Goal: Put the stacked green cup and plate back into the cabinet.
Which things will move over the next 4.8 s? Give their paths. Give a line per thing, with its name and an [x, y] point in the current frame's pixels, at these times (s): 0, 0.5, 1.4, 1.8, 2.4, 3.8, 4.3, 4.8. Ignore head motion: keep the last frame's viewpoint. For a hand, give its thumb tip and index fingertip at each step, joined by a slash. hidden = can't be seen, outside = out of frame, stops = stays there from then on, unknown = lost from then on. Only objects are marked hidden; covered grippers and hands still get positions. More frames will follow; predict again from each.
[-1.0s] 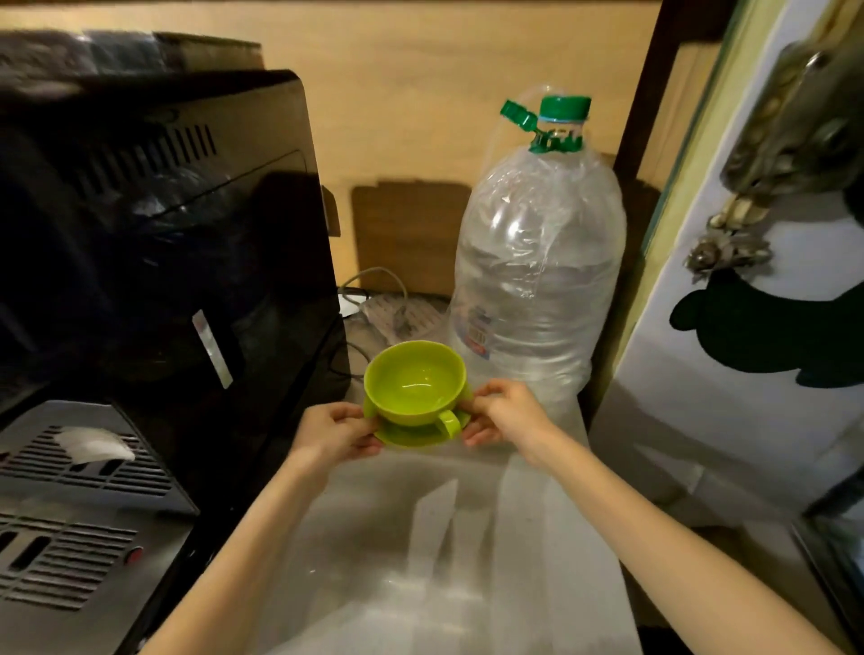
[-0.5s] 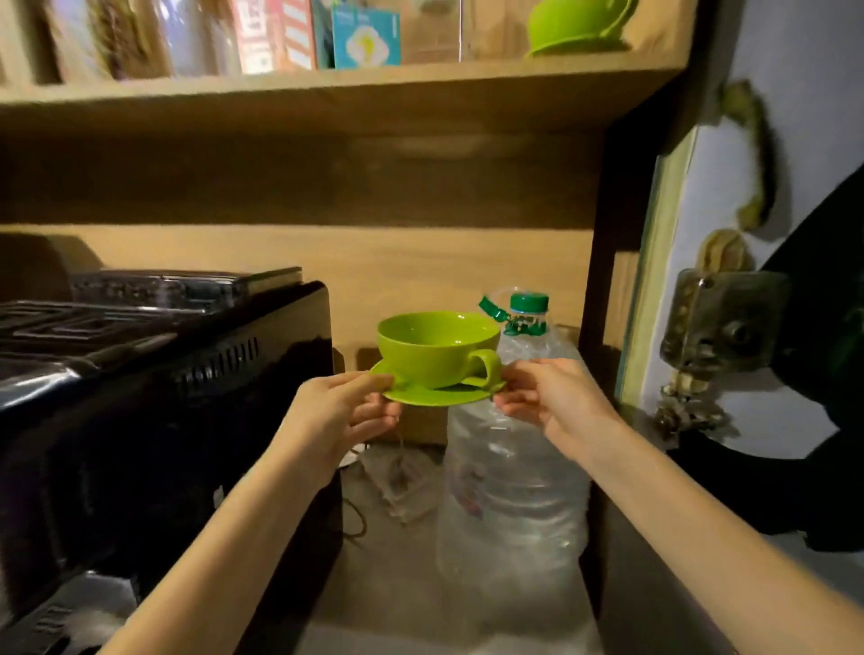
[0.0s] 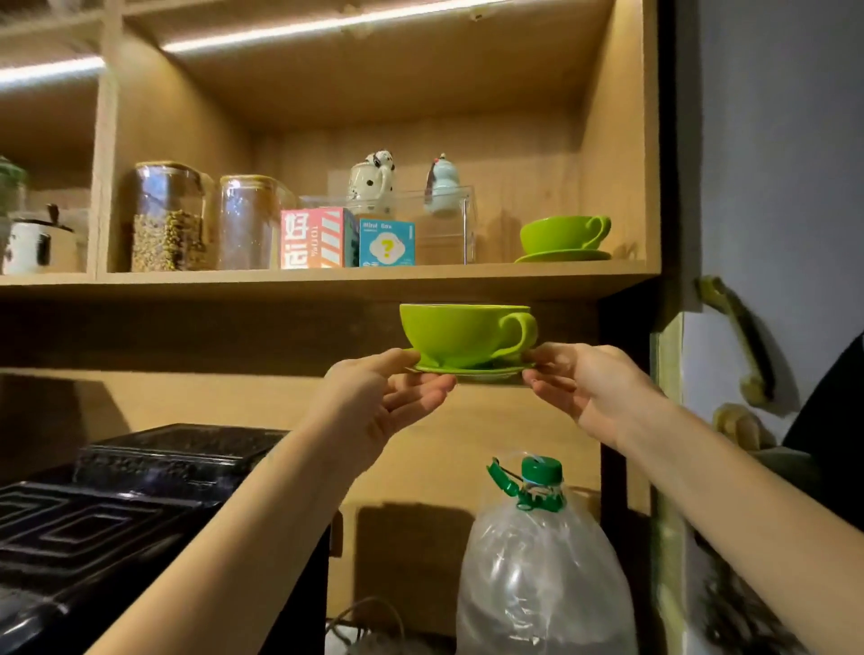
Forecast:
green cup on saucer: [466, 340] [467, 211] [454, 239] [454, 240] [457, 243] [453, 244] [460, 243] [460, 243]
left hand: [419, 357]/[429, 365] [431, 222]/[439, 227] [429, 245]/[429, 250] [432, 261]/[415, 230] [439, 281]/[419, 235] [465, 293]/[443, 234] [556, 275]/[539, 215] [563, 275]/[557, 229]
right hand: [541, 356]/[529, 356] [514, 233]/[506, 237] [498, 251]/[493, 256] [483, 264]/[487, 227] [474, 275]/[487, 248] [483, 275]/[491, 259] [575, 279]/[584, 223] [573, 283]/[587, 235]

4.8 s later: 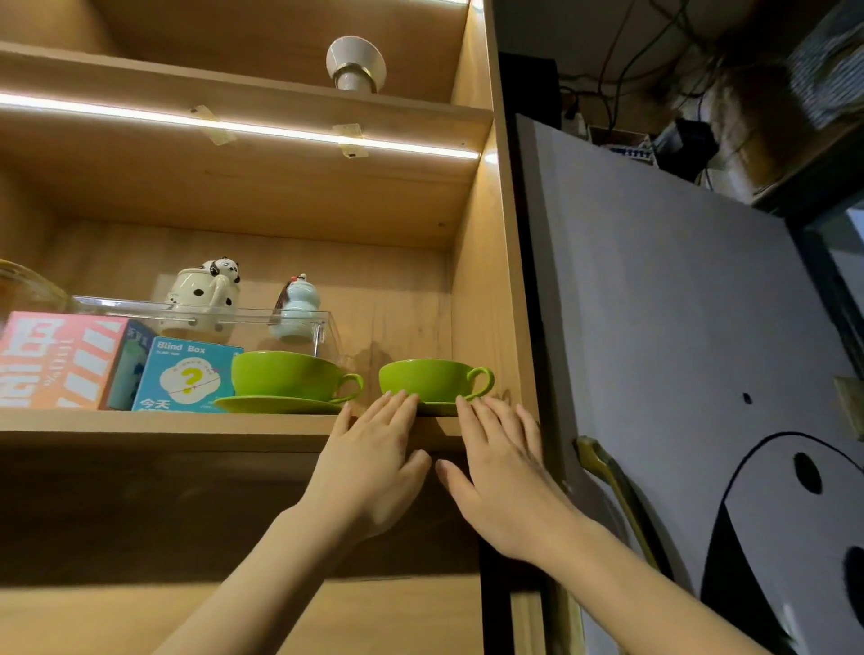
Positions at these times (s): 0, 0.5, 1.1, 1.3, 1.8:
left hand: [427, 436]/[421, 373] [428, 423]/[425, 359] [412, 452]/[412, 374] [413, 446]/[415, 372] [409, 454]/[411, 375]
right hand: [440, 449]/[456, 383] [458, 437]/[466, 387] [466, 432]/[470, 389] [466, 432]/[471, 389] [465, 442]/[471, 387]

